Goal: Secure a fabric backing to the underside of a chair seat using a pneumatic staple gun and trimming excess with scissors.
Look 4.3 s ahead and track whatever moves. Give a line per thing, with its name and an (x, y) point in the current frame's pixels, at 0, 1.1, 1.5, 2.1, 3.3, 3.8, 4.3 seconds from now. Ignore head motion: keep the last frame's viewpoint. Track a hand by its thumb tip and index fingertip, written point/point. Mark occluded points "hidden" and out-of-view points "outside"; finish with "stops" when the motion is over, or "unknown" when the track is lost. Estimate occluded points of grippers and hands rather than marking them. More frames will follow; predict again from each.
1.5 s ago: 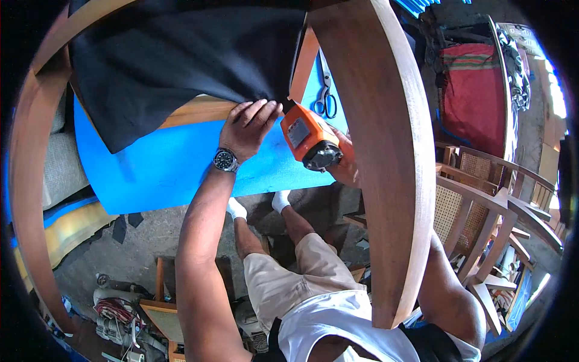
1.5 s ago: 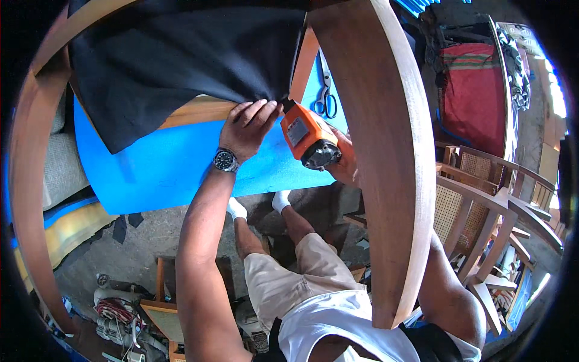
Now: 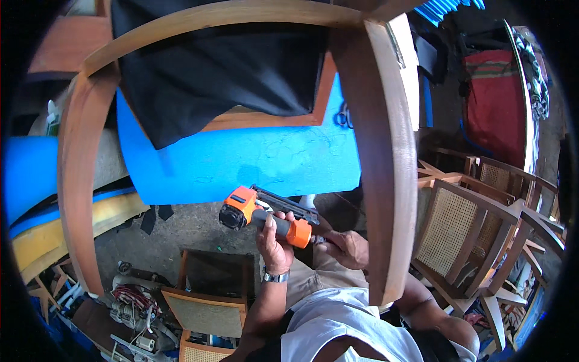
orange pneumatic staple gun: (264, 215) (266, 205) (278, 187) (344, 104) (335, 102) (335, 114) (335, 114)
black backing fabric: (222, 62) (222, 62) (222, 62) (213, 52) (206, 58) (211, 58) (208, 72)
left hand: (267, 219)/(273, 214) (274, 210)/(282, 205) (281, 236)/(280, 217) (148, 121)/(139, 125) (141, 129)/(132, 134) (142, 126)/(146, 121) (144, 127)/(142, 128)
right hand: (321, 249)/(322, 236) (279, 252)/(295, 211) (278, 233)/(286, 210) (335, 126)/(354, 117) (321, 122)/(347, 111) (234, 173)/(241, 156) (209, 182)/(215, 167)

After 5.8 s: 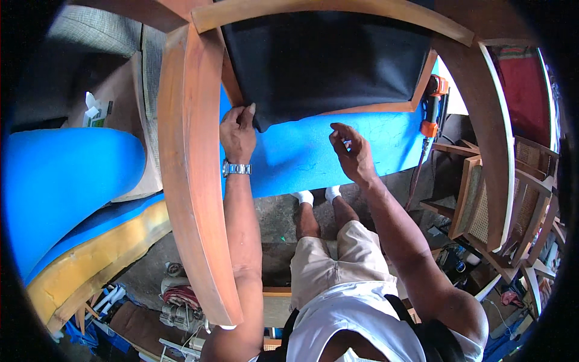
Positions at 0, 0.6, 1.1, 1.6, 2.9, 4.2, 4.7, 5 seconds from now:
orange pneumatic staple gun: (434, 103) (434, 103) (434, 103) (439, 97) (350, 157) (286, 150) (267, 147) (322, 186)
black backing fabric: (326, 52) (329, 53) (324, 55) (330, 43) (327, 40) (323, 53) (322, 55) (331, 50)
left hand: (252, 107)/(245, 109) (267, 105)/(267, 114) (259, 114)/(252, 125) (258, 107)/(247, 107) (248, 107)/(228, 101) (234, 114)/(232, 103) (219, 117)/(237, 104) (239, 130)/(238, 126)
right hand: (332, 138)/(332, 127) (356, 126)/(349, 127) (379, 94)/(362, 93) (433, 122)/(434, 120) (354, 181)/(356, 156) (299, 163)/(296, 140) (277, 157)/(278, 139) (332, 201)/(334, 180)

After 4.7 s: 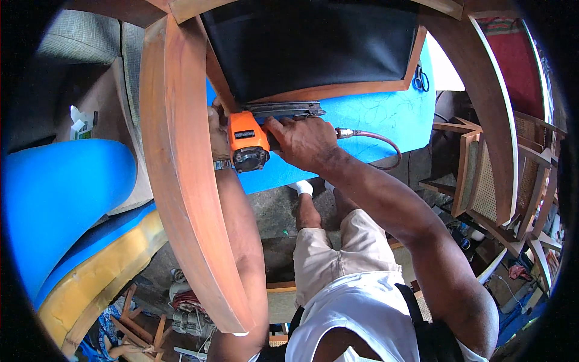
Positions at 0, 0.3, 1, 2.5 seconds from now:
orange pneumatic staple gun: (261, 136) (331, 171) (446, 130) (390, 113)
black backing fabric: (309, 38) (318, 32) (332, 27) (321, 35)
left hand: (208, 109)/(225, 96) (230, 121)/(229, 118) (366, 91)/(374, 80) (319, 113)/(329, 93)
right hand: (273, 145)/(272, 126) (334, 185)/(334, 163) (427, 153)/(431, 137) (376, 139)/(381, 123)

